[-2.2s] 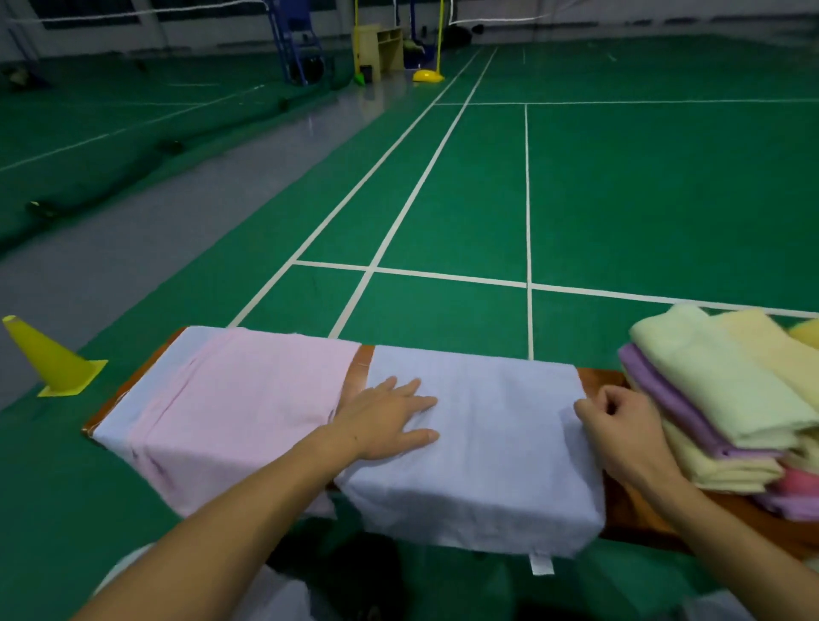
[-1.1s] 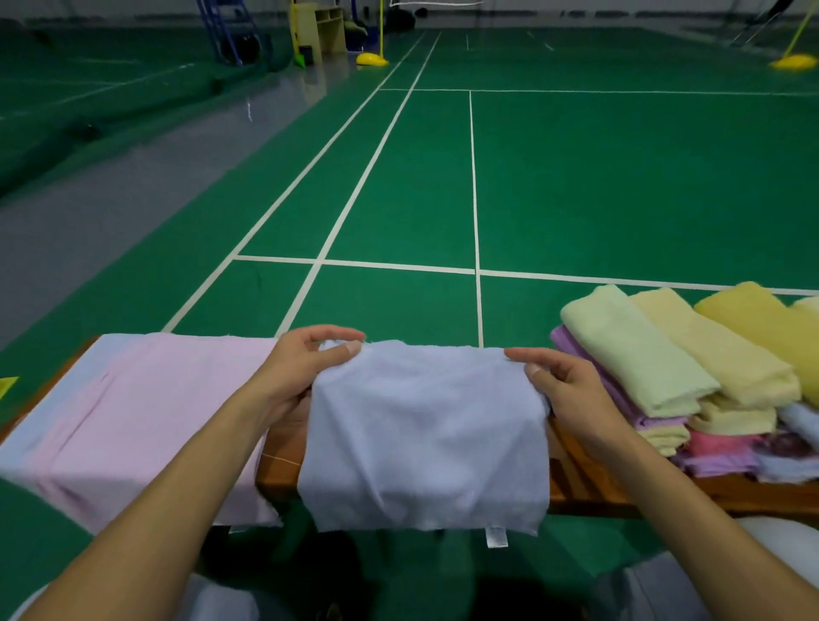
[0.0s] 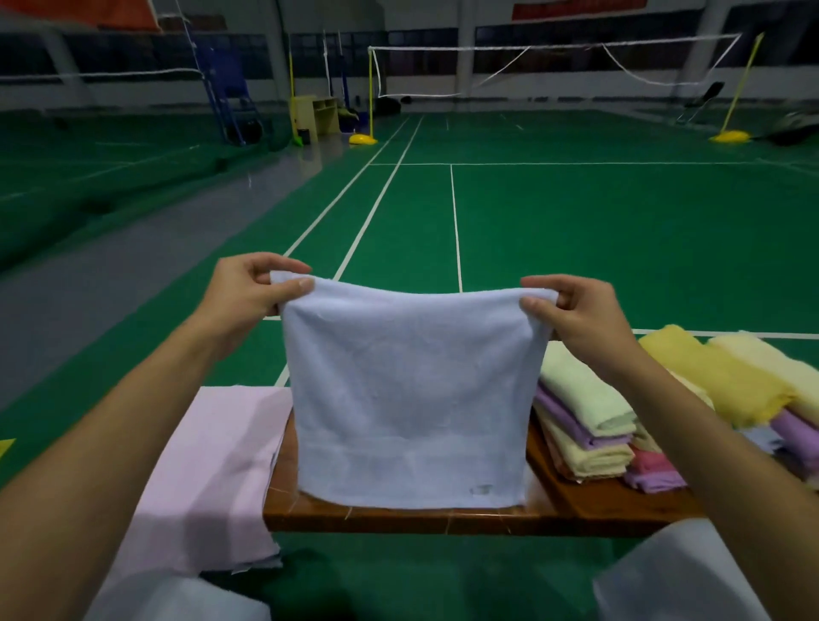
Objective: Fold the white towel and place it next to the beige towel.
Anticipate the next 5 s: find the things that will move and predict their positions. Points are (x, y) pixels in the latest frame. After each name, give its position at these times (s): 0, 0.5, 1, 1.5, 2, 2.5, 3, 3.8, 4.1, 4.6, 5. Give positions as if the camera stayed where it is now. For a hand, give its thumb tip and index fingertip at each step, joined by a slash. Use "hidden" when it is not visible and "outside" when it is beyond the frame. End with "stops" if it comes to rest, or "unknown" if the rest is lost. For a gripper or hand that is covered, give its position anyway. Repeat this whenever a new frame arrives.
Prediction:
pale bluish-white towel: (412, 394) (411, 349) (403, 367) (419, 404) (397, 449) (389, 468) (400, 471) (392, 481) (380, 480) (375, 485) (360, 478)
left hand: (312, 285)/(307, 270) (303, 282)/(295, 265) (285, 270)/(279, 274) (262, 291)/(270, 281) (315, 357)/(306, 354) (339, 370)/(330, 358) (405, 421)/(406, 412) (444, 450)/(442, 443) (416, 424)/(420, 424) (409, 405)/(409, 403) (407, 394)/(396, 385)
right hand: (526, 299)/(525, 282) (529, 292)/(533, 271) (521, 310)/(541, 310) (571, 324)/(594, 301) (484, 365)/(485, 358) (471, 376)/(479, 353) (488, 440)/(503, 444) (449, 459)/(454, 432) (454, 477)/(458, 468) (452, 436)/(450, 438) (430, 406)/(429, 404)

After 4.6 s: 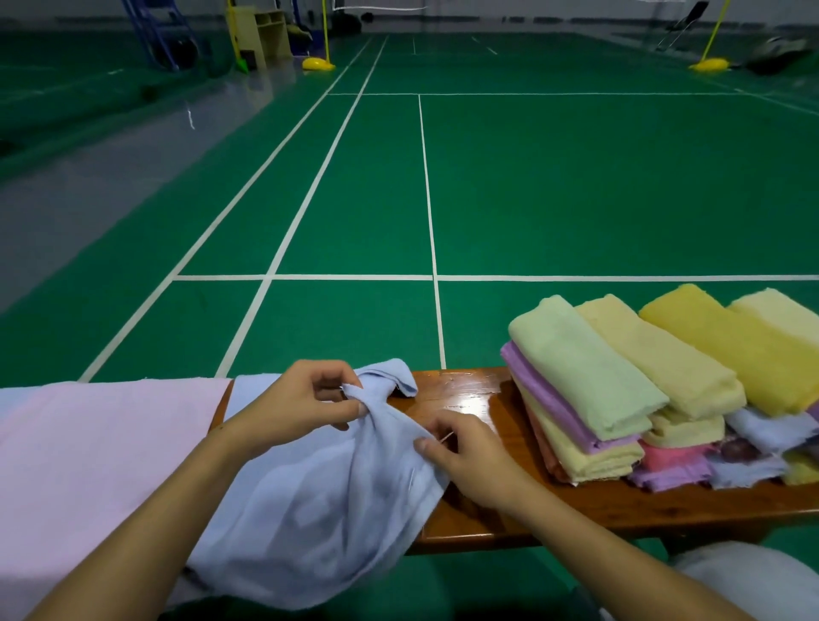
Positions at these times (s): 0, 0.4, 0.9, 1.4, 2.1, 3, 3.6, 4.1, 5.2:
pale bluish-white towel: (326, 493) (307, 486) (313, 469) (342, 422) (326, 430) (392, 292) (397, 455) (389, 458) (392, 451)
left hand: (359, 407)/(359, 405) (353, 396)/(340, 384) (338, 377)/(300, 372) (344, 324)/(302, 324) (300, 340)/(273, 330) (313, 183)/(297, 189) (349, 307)/(327, 314) (353, 325)/(335, 326) (352, 520)/(345, 485)
right hand: (417, 440)/(413, 444) (389, 401)/(387, 400) (402, 377)/(399, 367) (419, 328)/(417, 329) (371, 380)/(370, 375) (470, 196)/(473, 194) (432, 307)/(437, 303) (422, 324)/(418, 317) (428, 518)/(428, 487)

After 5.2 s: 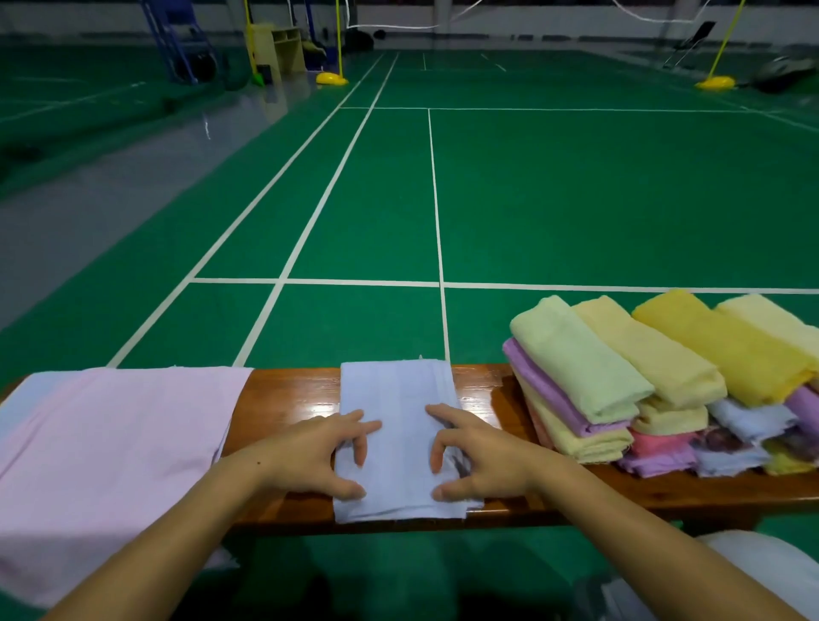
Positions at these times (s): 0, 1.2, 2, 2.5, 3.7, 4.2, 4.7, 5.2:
pale bluish-white towel: (401, 439) (412, 431) (409, 408) (403, 408) (405, 401) (406, 422) (402, 425) (399, 424)
left hand: (366, 492)/(360, 462) (371, 423)/(373, 415) (372, 371)/(364, 378) (390, 409)/(397, 374) (354, 451)/(352, 431) (359, 398)/(351, 415) (357, 416)/(354, 394) (388, 449)/(367, 397)
right hand: (434, 493)/(435, 467) (441, 437)/(434, 441) (442, 370)/(459, 384) (399, 419)/(409, 375) (450, 449)/(441, 421) (460, 401)/(466, 412) (444, 376)/(465, 385) (414, 422)/(414, 381)

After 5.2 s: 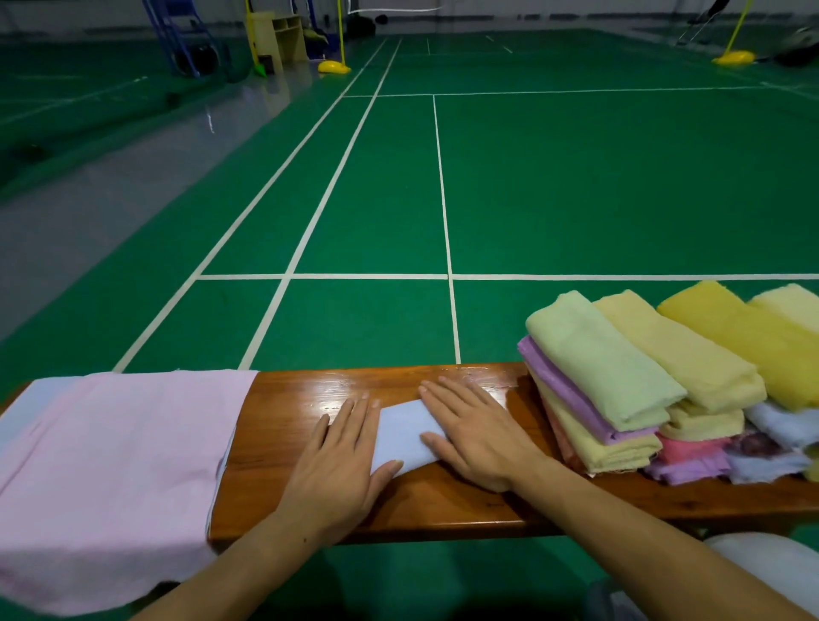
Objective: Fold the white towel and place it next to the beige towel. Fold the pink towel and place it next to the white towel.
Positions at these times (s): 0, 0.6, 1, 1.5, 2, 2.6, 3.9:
pale bluish-white towel: (409, 433) (413, 464) (421, 441) (536, 386) outside outside outside
left hand: (398, 457)/(375, 401) (384, 417)/(359, 426) (398, 388)/(397, 382) (450, 319)/(443, 328) (733, 282)/(699, 263) outside (760, 311)/(750, 309)
right hand: (425, 429)/(425, 384) (430, 441)/(461, 440) (413, 475)/(418, 402) (565, 394)/(564, 364) outside outside (818, 317)/(801, 311)

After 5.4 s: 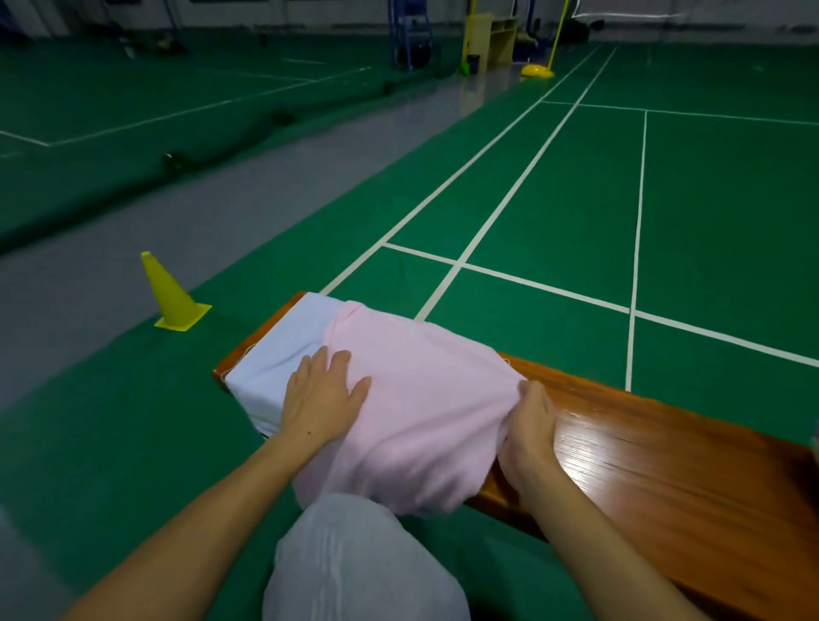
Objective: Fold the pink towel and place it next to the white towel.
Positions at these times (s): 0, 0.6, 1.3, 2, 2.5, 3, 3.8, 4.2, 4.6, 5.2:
pink towel: (416, 407) (549, 454) (637, 501) (651, 503) (712, 469) (701, 476) (797, 376) outside (614, 471) (580, 471)
left hand: (366, 375)/(345, 358) (419, 376)/(400, 371) (562, 430)/(548, 398) (577, 388)/(575, 379) (589, 256)/(582, 228) (566, 260)/(576, 239) (601, 160)/(557, 214) (597, 153)/(539, 229) (521, 288)/(485, 324) (552, 344)/(538, 336)
right hand: (514, 391)/(517, 398) (701, 403)/(701, 420) (770, 482)/(784, 512) (799, 477)/(783, 464) outside outside outside outside (764, 359)/(812, 405) (728, 389)/(737, 399)

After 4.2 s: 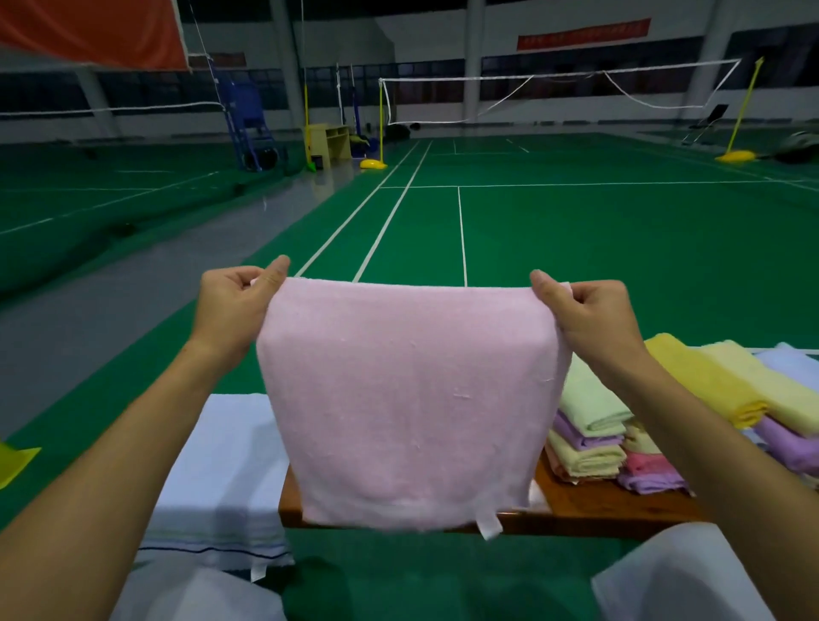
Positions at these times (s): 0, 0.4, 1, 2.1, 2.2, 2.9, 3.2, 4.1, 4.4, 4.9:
pink towel: (412, 399) (399, 453) (396, 467) (388, 472) (388, 476) (385, 474) (380, 471) (383, 453) (415, 412) (457, 346)
left hand: (285, 262)/(275, 306) (319, 344)/(296, 377) (361, 379)/(350, 376) (441, 466)/(454, 454) (445, 468)/(448, 458) (419, 420)/(420, 415) (414, 415)/(411, 410) (402, 385)/(382, 381) (412, 333)/(387, 329) (414, 284)/(395, 289)
right hand: (537, 279)/(581, 323) (471, 351)/(492, 371) (473, 376)/(481, 381) (456, 468)/(447, 463) (459, 468)/(448, 459) (456, 462)/(458, 469) (447, 419)/(446, 421) (454, 385)/(453, 384) (470, 333)/(470, 330) (494, 291)/(498, 288)

